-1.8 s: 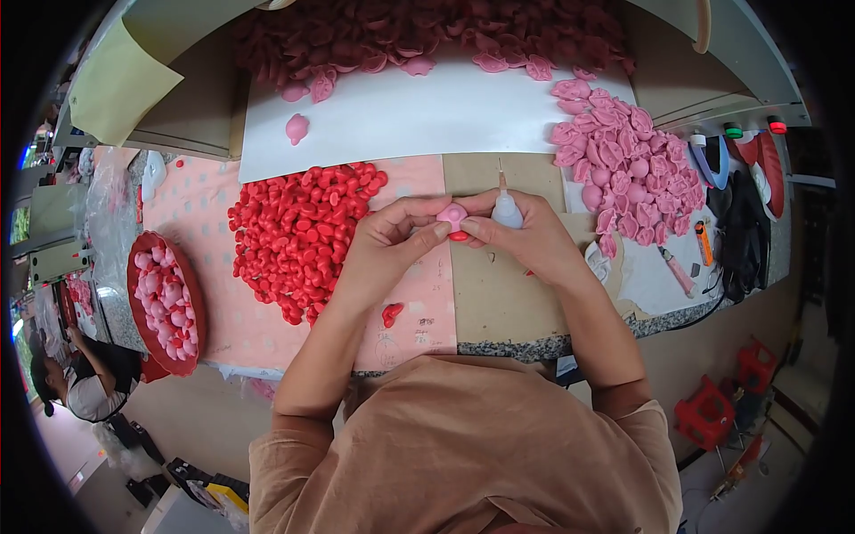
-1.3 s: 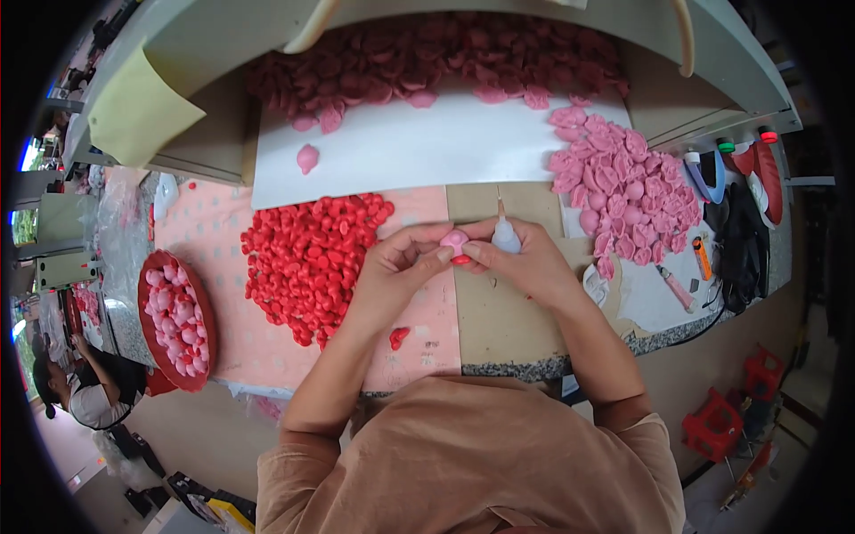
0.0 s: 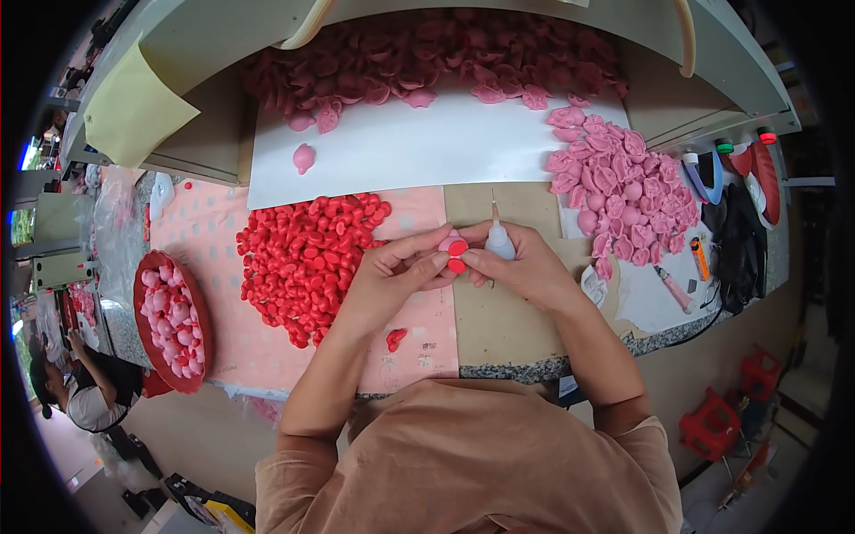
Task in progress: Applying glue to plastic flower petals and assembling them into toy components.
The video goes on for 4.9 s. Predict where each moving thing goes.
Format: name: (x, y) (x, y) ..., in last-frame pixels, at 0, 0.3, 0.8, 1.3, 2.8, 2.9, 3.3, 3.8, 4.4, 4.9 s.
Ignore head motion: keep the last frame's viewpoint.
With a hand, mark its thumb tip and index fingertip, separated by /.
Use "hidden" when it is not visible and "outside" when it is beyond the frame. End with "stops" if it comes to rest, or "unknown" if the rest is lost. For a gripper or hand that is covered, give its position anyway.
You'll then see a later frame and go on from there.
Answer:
small white glue bottle with needle tip: (498, 242) (499, 244) (502, 240) (503, 240) (516, 227) (516, 229) (519, 229) (523, 227) (503, 238) (499, 242)
round pink toy body with red feet: (454, 251) (454, 255) (457, 251) (459, 249) (473, 237) (474, 237) (473, 238) (482, 236) (460, 246) (457, 253)
left hand: (439, 259)/(446, 227) (440, 261)/(447, 230) (440, 257)/(449, 229) (442, 258)/(451, 228) (455, 246)/(468, 220) (455, 248)/(468, 222) (456, 247)/(469, 221) (463, 248)/(478, 224) (445, 253)/(455, 226) (441, 260)/(452, 233)
right hand: (468, 256)/(454, 242) (469, 258)/(455, 244) (471, 255)/(459, 240) (472, 255)/(462, 239) (485, 235)/(475, 226) (485, 236)/(475, 229) unknown

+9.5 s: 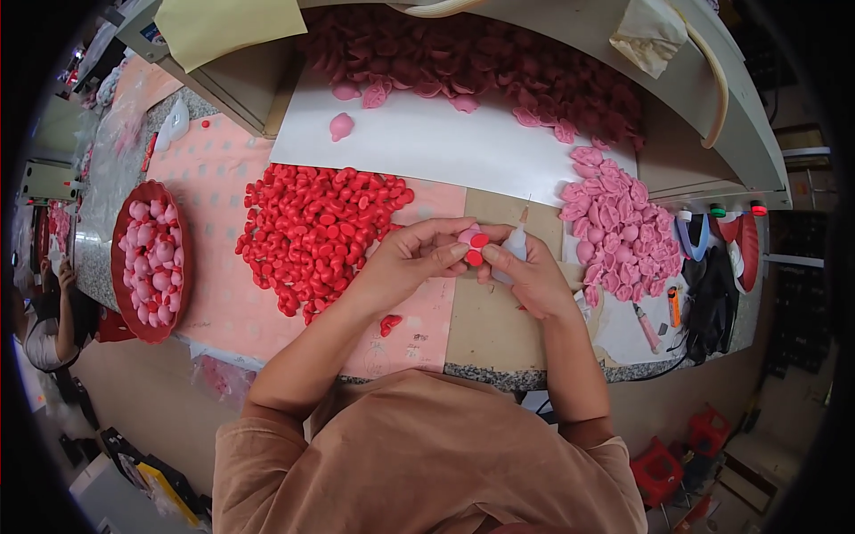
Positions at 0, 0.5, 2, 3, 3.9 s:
round pink toy body with red feet: (474, 244) (470, 242) (454, 238) (451, 244) (467, 252)
left hand: (459, 250)/(471, 224) (459, 251)/(460, 224) (462, 260)/(455, 227) (466, 263)/(453, 230) (451, 254)/(462, 227)

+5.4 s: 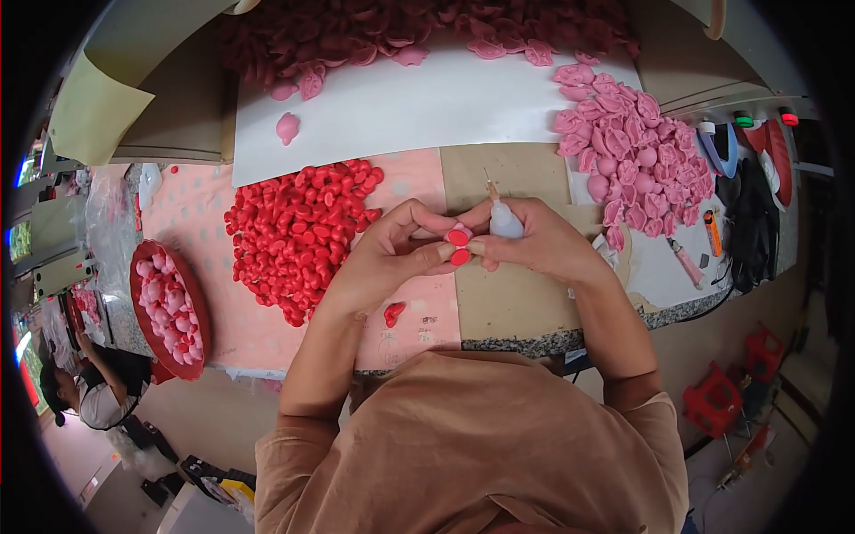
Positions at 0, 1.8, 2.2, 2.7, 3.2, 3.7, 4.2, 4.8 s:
small white glue bottle with needle tip: (505, 223) (647, 415) (649, 402) (648, 408) (650, 414) (654, 406) (652, 428) (512, 200)
round pink toy body with red feet: (458, 243) (519, 435) (521, 423) (521, 430) (522, 435) (523, 427) (523, 447) (459, 214)
right hand: (474, 248)/(462, 233) (549, 457)/(532, 375) (548, 453)/(523, 367) (548, 458)/(531, 373) (547, 468)/(528, 374) (547, 470)/(531, 359) (546, 485)/(531, 377) (477, 219)/(463, 203)

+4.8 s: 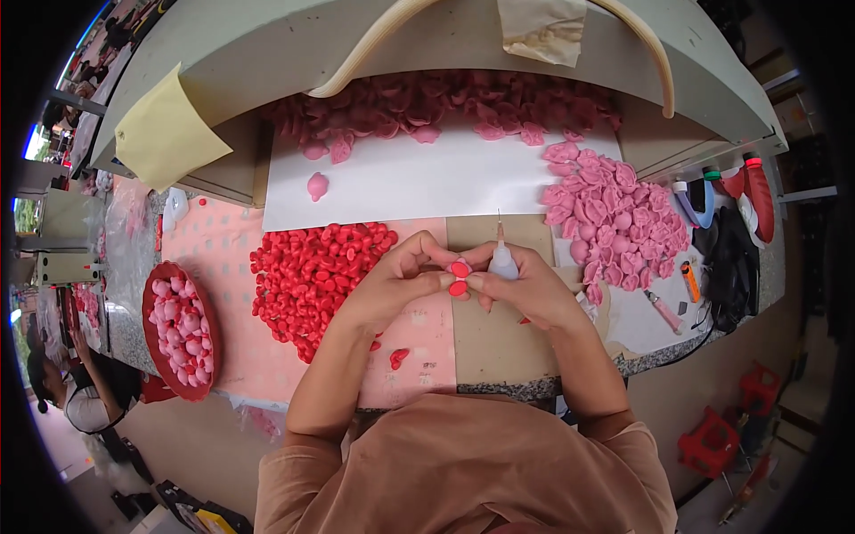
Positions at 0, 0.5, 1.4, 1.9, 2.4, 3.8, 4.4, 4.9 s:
small white glue bottle with needle tip: (502, 264) (499, 267) (499, 267) (500, 266) (500, 266) (503, 261) (503, 247) (513, 262)
round pink toy body with red feet: (458, 275) (456, 278) (456, 278) (455, 277) (456, 277) (459, 269) (456, 250) (282, 255)
left hand: (448, 277)/(450, 264) (447, 281)/(450, 268) (444, 279)/(448, 265) (446, 279)/(448, 265) (446, 281)/(448, 267) (447, 271)/(453, 257) (436, 252)/(450, 235) (293, 264)/(279, 240)
right hand: (473, 280)/(461, 266) (470, 282)/(459, 270) (470, 284)/(458, 269) (470, 284)/(459, 269) (471, 284)/(459, 270) (473, 274)/(461, 258) (470, 258)/(461, 242) (494, 242)/(477, 234)

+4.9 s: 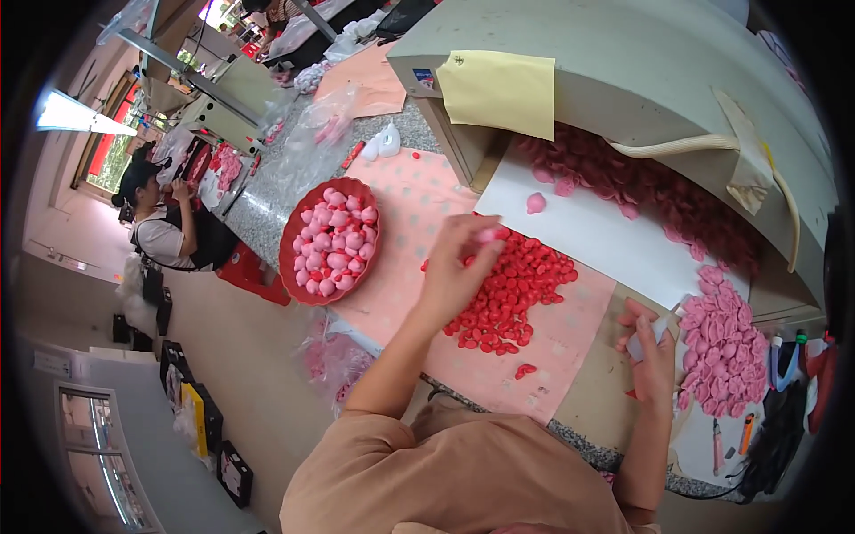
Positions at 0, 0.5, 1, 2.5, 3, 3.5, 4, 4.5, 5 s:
small white glue bottle with needle tip: (647, 339) (650, 340) (654, 341) (663, 332) (656, 329) (594, 322) (643, 316) (629, 324) (650, 325)
pink petal-shaped plastic shell: hidden hidden hidden hidden hidden (583, 175) (579, 295) (587, 313) (588, 303)
small red plastic feet piece: hidden hidden hidden hidden hidden (581, 307) (613, 308) (606, 303) (635, 301)
left hand: (495, 247)/(495, 223) (476, 359)/(511, 359) (687, 527)/(706, 525) (637, 157)/(627, 126) (613, 147)/(612, 127) (588, 175)/(595, 171) (592, 291)/(601, 286) (593, 298)/(601, 305) (592, 304)/(602, 291)
right hand: (643, 316)/(631, 305) (654, 306)/(639, 297) (662, 311)/(644, 298) (673, 314)/(655, 297) (658, 310)/(643, 295) (582, 323)/(594, 309) (618, 304)/(618, 299) (607, 313)/(608, 294) (641, 305)/(633, 284)

